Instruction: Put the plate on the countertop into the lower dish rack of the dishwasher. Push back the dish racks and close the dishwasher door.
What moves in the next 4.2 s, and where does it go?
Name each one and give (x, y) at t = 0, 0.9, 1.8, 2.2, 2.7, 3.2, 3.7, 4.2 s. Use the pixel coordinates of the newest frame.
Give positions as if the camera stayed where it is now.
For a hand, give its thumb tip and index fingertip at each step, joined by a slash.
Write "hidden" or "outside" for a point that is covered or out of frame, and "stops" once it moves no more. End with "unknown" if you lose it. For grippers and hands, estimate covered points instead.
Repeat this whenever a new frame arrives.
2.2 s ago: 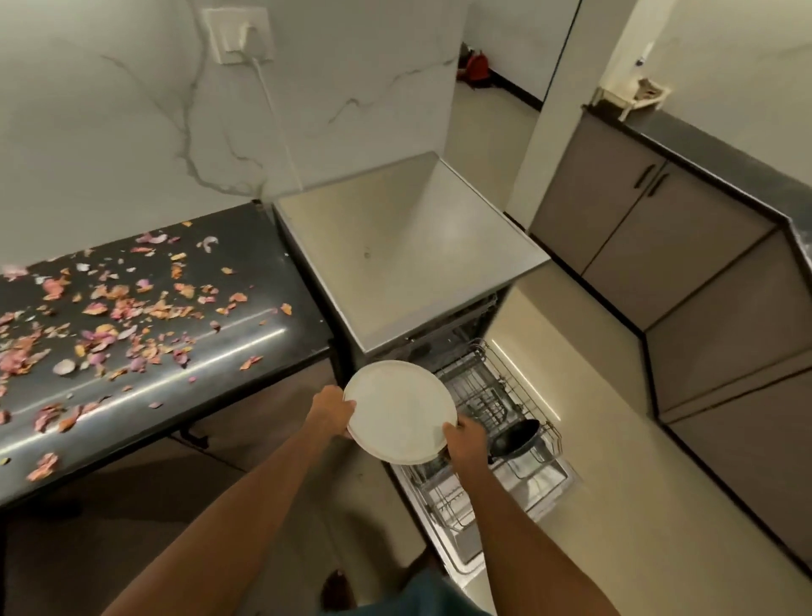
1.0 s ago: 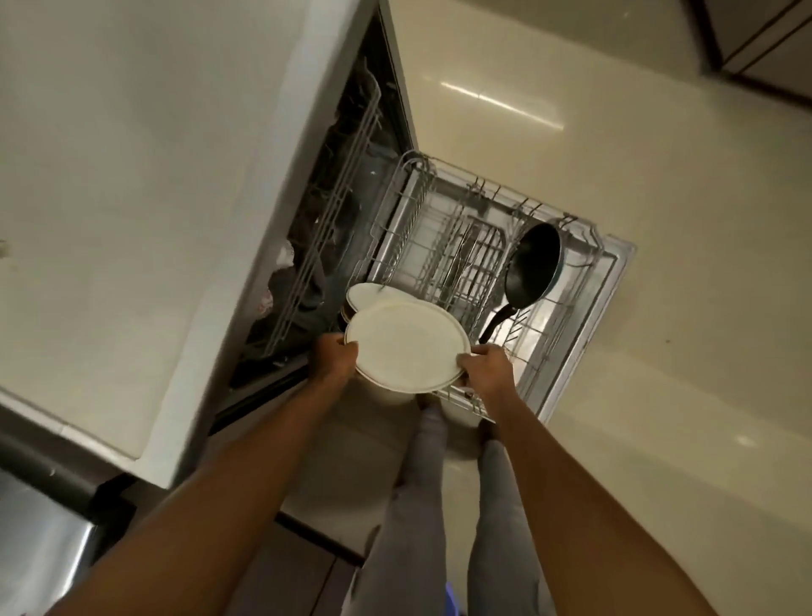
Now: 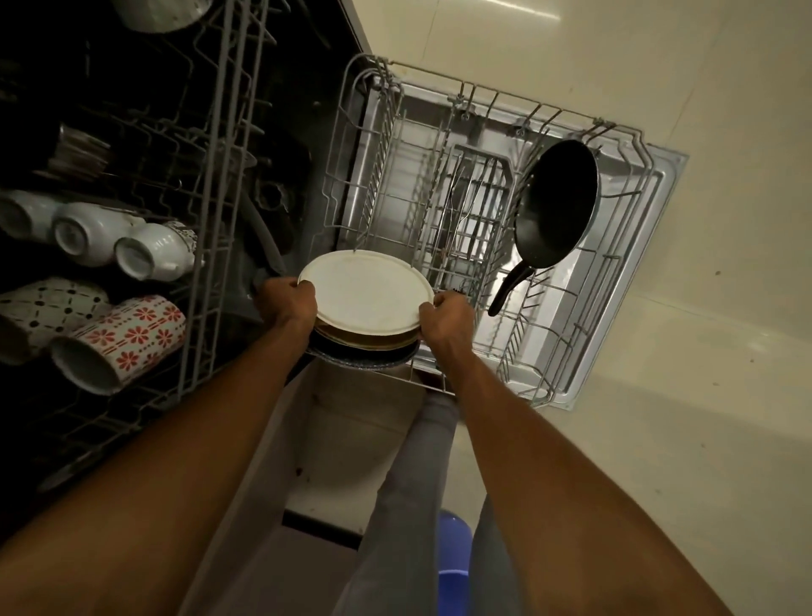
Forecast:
white round plate: (365, 292) (361, 289) (372, 276) stops
left hand: (300, 291)/(303, 285) (303, 276)/(298, 274) (301, 255)/(296, 263) (341, 354)/(350, 349) (395, 582)/(413, 552) outside outside outside
right hand: (429, 308)/(430, 309) (415, 307)/(419, 313) (442, 286)/(440, 299) (497, 343)/(491, 349) (607, 509)/(592, 508) outside outside outside

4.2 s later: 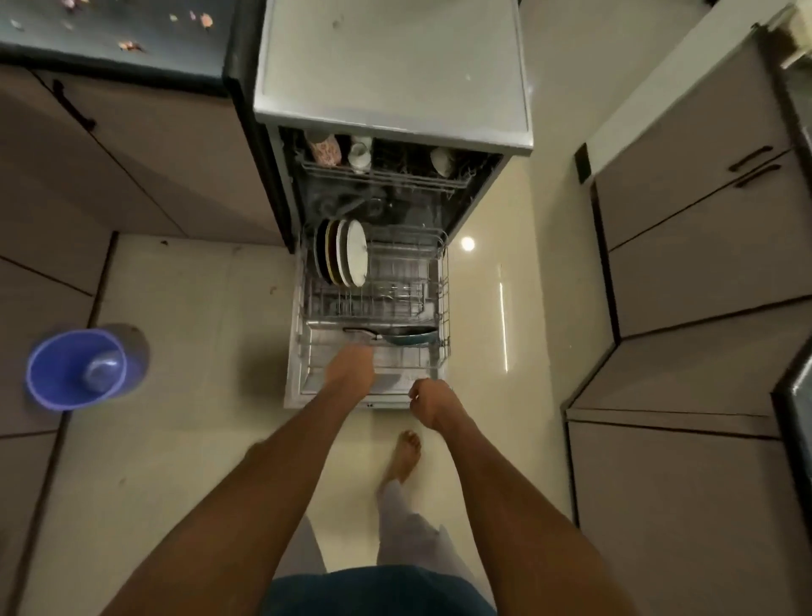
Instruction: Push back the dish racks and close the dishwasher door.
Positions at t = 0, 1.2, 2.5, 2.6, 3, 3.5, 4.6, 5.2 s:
lower wire dish rack: (374, 305) (375, 297) (375, 240) (373, 237) (372, 220) (373, 206) stops
left hand: (361, 371)/(365, 370) (358, 362)/(363, 358) (357, 309)/(369, 278) (357, 304)/(370, 273) (360, 279)/(368, 249) (373, 242)/(373, 215) (368, 285)/(365, 261) (371, 378)/(362, 374)
right hand: (417, 402)/(415, 397) (387, 365)/(381, 357) (383, 301)/(389, 269) (386, 295)/(389, 265) (373, 274)/(389, 241) (370, 249)/(390, 217) (396, 281)/(395, 253) (393, 373)/(398, 359)

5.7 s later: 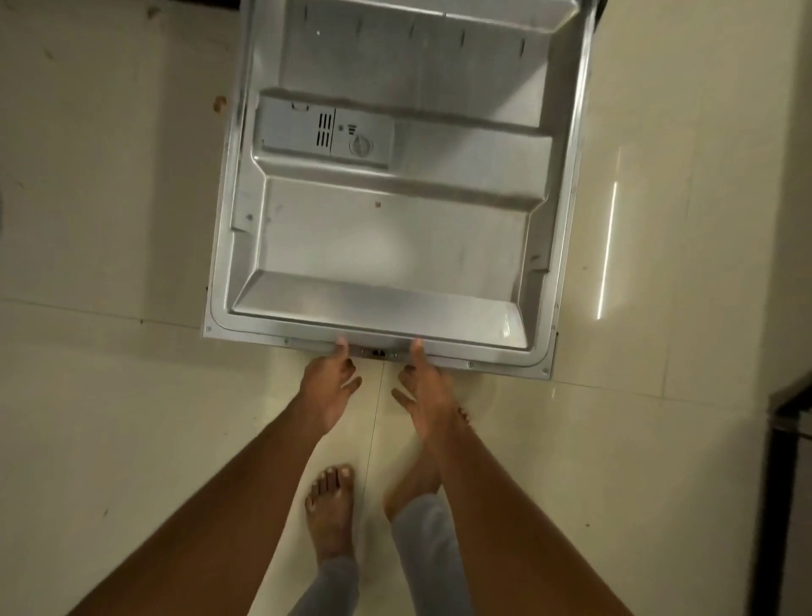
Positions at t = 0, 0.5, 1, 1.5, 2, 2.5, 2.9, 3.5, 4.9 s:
silver dishwasher door: (400, 171) (400, 178) (400, 163) outside outside outside outside hidden hidden
left hand: (350, 339)/(359, 352) (323, 318)/(327, 326) (281, 290)/(294, 319) unknown
right hand: (408, 343)/(400, 354) (435, 332)/(426, 334) (457, 327)/(441, 356) (666, 62)/(601, 189) unknown

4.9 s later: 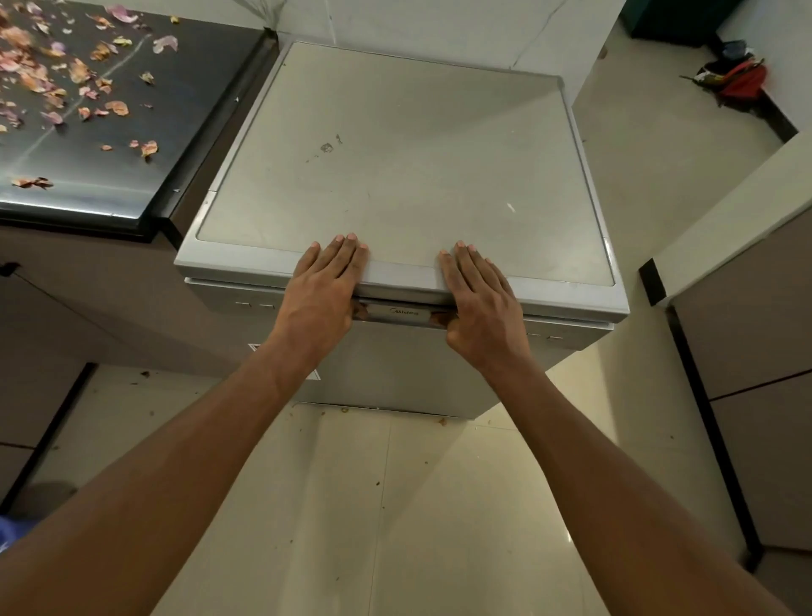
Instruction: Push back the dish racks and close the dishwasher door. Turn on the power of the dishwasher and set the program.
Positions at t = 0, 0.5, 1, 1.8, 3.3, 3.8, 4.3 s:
silver dishwasher door: (396, 349) (397, 347) (398, 344) (357, 341) stops
left hand: (352, 309)/(358, 246) (354, 303)/(357, 244) (354, 296)/(356, 246) (323, 251)/(322, 192) outside outside outside
right hand: (452, 315)/(453, 251) (456, 312)/(455, 251) (453, 305)/(455, 253) (426, 270)/(435, 223) outside outside outside

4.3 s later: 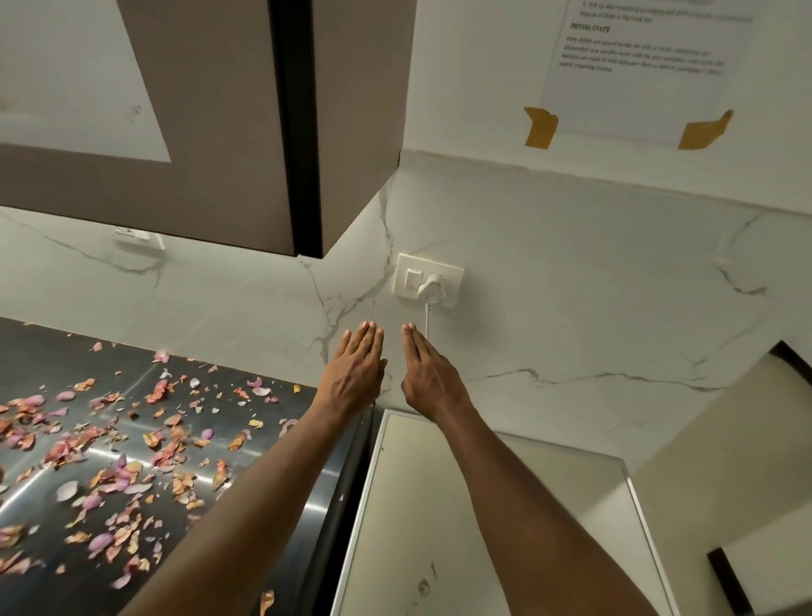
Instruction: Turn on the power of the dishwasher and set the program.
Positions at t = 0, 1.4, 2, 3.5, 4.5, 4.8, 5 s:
left hand: (383, 357)/(377, 324) outside outside outside outside stops
right hand: (411, 371)/(409, 324) outside outside outside outside outside outside

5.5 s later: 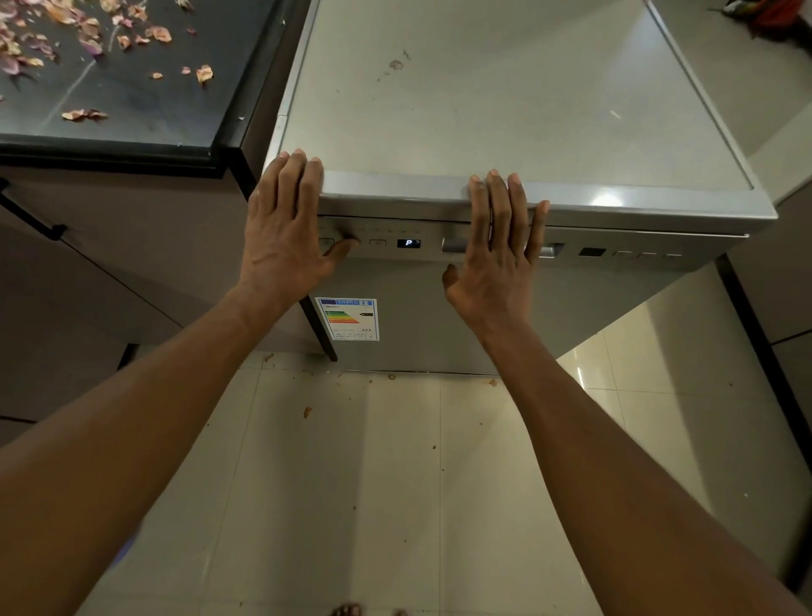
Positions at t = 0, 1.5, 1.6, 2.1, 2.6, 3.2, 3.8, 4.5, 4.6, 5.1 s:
left hand: (352, 240)/(311, 161) (350, 241)/(310, 162) (351, 240)/(312, 162) (351, 241)/(313, 162) (355, 244)/(312, 160) (380, 236)/(311, 166) (378, 238)/(309, 166) (343, 247)/(312, 168) (342, 249)/(312, 169) (332, 228)/(294, 146)
right hand: (463, 264)/(488, 179) (456, 264)/(487, 179) (454, 263)/(488, 180) (451, 265)/(488, 180) (447, 265)/(489, 179) (443, 260)/(489, 181) (443, 269)/(489, 181) (444, 269)/(487, 182) (442, 270)/(487, 182) (444, 263)/(475, 169)

